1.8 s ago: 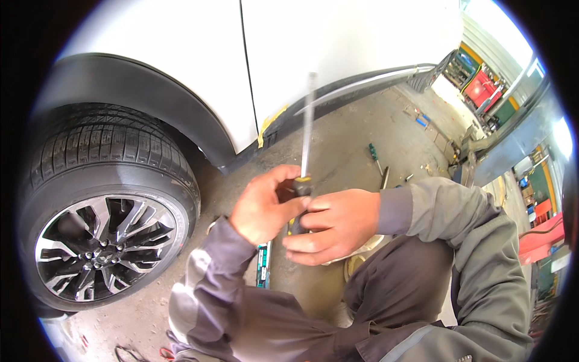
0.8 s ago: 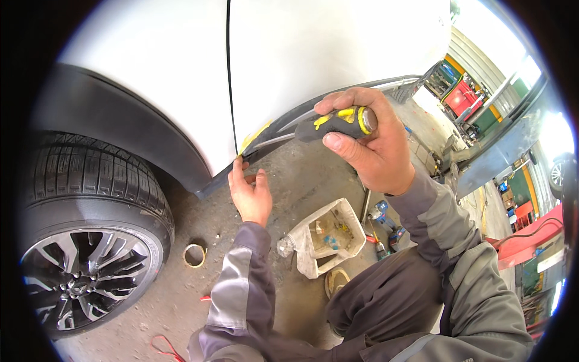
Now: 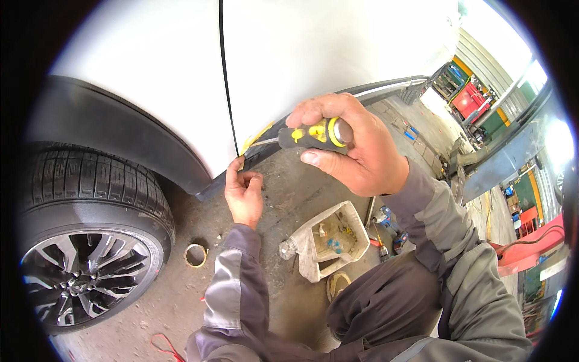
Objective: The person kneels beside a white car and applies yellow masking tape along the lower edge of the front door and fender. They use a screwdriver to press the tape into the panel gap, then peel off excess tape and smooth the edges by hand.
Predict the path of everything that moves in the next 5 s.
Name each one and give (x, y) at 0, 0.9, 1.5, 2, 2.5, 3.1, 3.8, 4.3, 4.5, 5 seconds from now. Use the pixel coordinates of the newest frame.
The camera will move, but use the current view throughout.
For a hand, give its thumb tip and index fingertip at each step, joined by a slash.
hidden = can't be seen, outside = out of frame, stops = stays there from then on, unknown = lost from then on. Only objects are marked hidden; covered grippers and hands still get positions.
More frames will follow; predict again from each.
black and yellow screwdriver: (297, 137) (279, 133) (284, 134) (311, 175) (307, 191) (308, 239) (312, 239) (301, 253) stops
left hand: (257, 177)/(243, 158) (257, 177)/(243, 159) (259, 179)/(242, 158) (244, 211)/(242, 210) (233, 286)/(227, 290) (212, 336)/(215, 322) (210, 331)/(209, 326) stops
right hand: (308, 153)/(305, 117) (282, 151)/(270, 117) (293, 150)/(284, 117) (326, 154)/(331, 146) (329, 169)/(326, 171) (331, 214)/(327, 224) (322, 249)/(320, 253) (311, 264)/(312, 266) stops

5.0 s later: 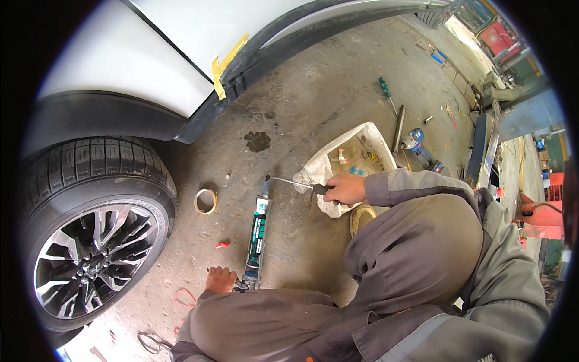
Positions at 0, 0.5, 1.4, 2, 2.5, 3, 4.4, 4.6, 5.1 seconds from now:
black and yellow screwdriver: (317, 188) (312, 185) (309, 185) (296, 191) (264, 202) (248, 229) (252, 240) (254, 238) (250, 232)
left hand: (232, 280)/(229, 278) (232, 280)/(229, 278) (231, 280)/(229, 277) (235, 279)/(235, 272) (282, 245)/(282, 233) (272, 266)/(267, 251) (259, 276)/(258, 269) (267, 277)/(264, 271) (269, 275)/(263, 273)
right hand: (325, 198)/(332, 201) (323, 192)/(328, 191) (321, 195)/(325, 190) (312, 197)/(312, 205) (277, 225)/(286, 229) (323, 106)/(321, 101) (394, 153)/(394, 151) (370, 109)/(365, 91) (263, 88)/(235, 70)

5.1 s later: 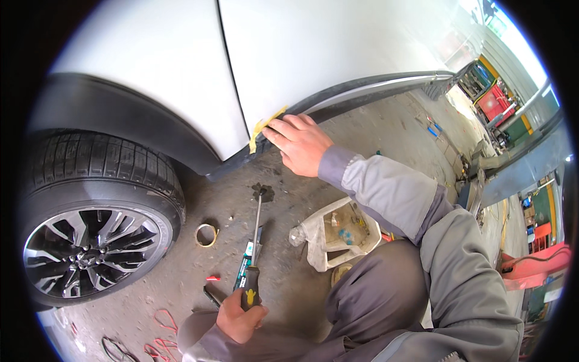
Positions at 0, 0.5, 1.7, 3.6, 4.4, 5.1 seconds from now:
black and yellow screwdriver: (252, 269) (243, 256) (245, 232) (242, 221) stops
left hand: (264, 307)/(257, 306) (257, 296)/(250, 296) (256, 267)/(242, 264) (249, 256)/(233, 252) (243, 255)/(227, 247) (245, 259)/(229, 249)
right hand: (285, 152)/(267, 130) (285, 144)/(268, 127) (280, 146)/(266, 131) (284, 141)/(264, 133) (281, 141)/(263, 133) (279, 141)/(263, 133)

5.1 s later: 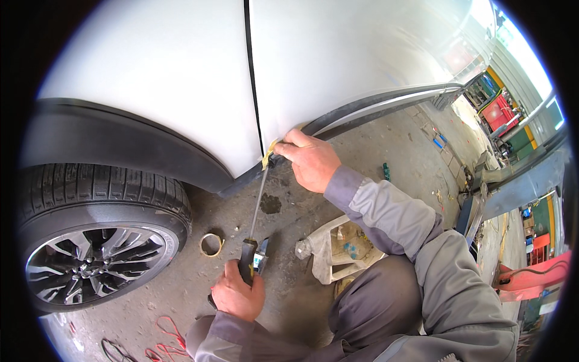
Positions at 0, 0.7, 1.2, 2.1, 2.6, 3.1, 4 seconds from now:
black and yellow screwdriver: (250, 241) (259, 241) (262, 240) (265, 235) (274, 227) (277, 226) (275, 220)
left hand: (254, 276)/(238, 265) (270, 278)/(264, 280) (275, 276)/(271, 277) (278, 270)/(278, 270) (290, 261)/(292, 266) (302, 261)/(278, 266) (296, 256)/(273, 265)

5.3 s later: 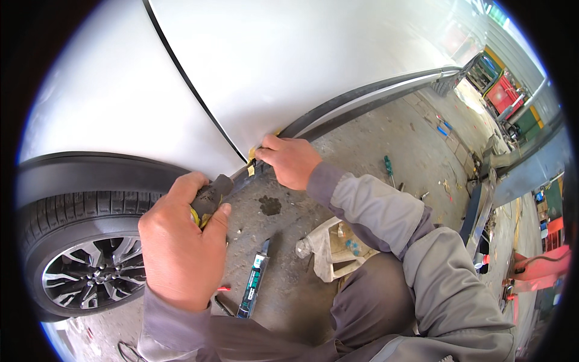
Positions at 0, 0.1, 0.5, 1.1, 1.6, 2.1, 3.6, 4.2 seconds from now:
black and yellow screwdriver: (220, 186) (217, 184) (223, 166) (226, 163) (234, 155) (242, 145) (239, 172) (229, 184)
left hand: (218, 211)/(204, 185) (213, 206)/(202, 178) (209, 189)/(210, 153) (206, 185)/(213, 148) (211, 171)/(223, 134) (210, 154)/(231, 118) (220, 202)/(230, 177) (205, 227)/(217, 206)

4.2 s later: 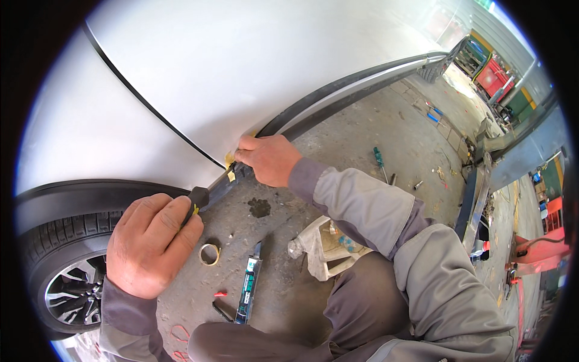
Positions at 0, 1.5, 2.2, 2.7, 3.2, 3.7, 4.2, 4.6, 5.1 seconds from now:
black and yellow screwdriver: (200, 196) (225, 269) (333, 207) (439, 196) (393, 179) (342, 163) (302, 156) (271, 147) (261, 148)
left hand: (182, 240)/(189, 219) (213, 300)/(203, 290) (333, 242)/(318, 223) (266, 149)/(271, 150) (269, 147)/(270, 152) (258, 143)/(266, 149) stops
right hand: (253, 162)/(241, 158) (261, 156)/(245, 154) (328, 217)/(319, 227) (435, 208)/(435, 217) (411, 196)/(409, 175) (366, 183)/(362, 154) (328, 170)/(324, 144) (300, 152)/(287, 132) (288, 145)/(285, 133)

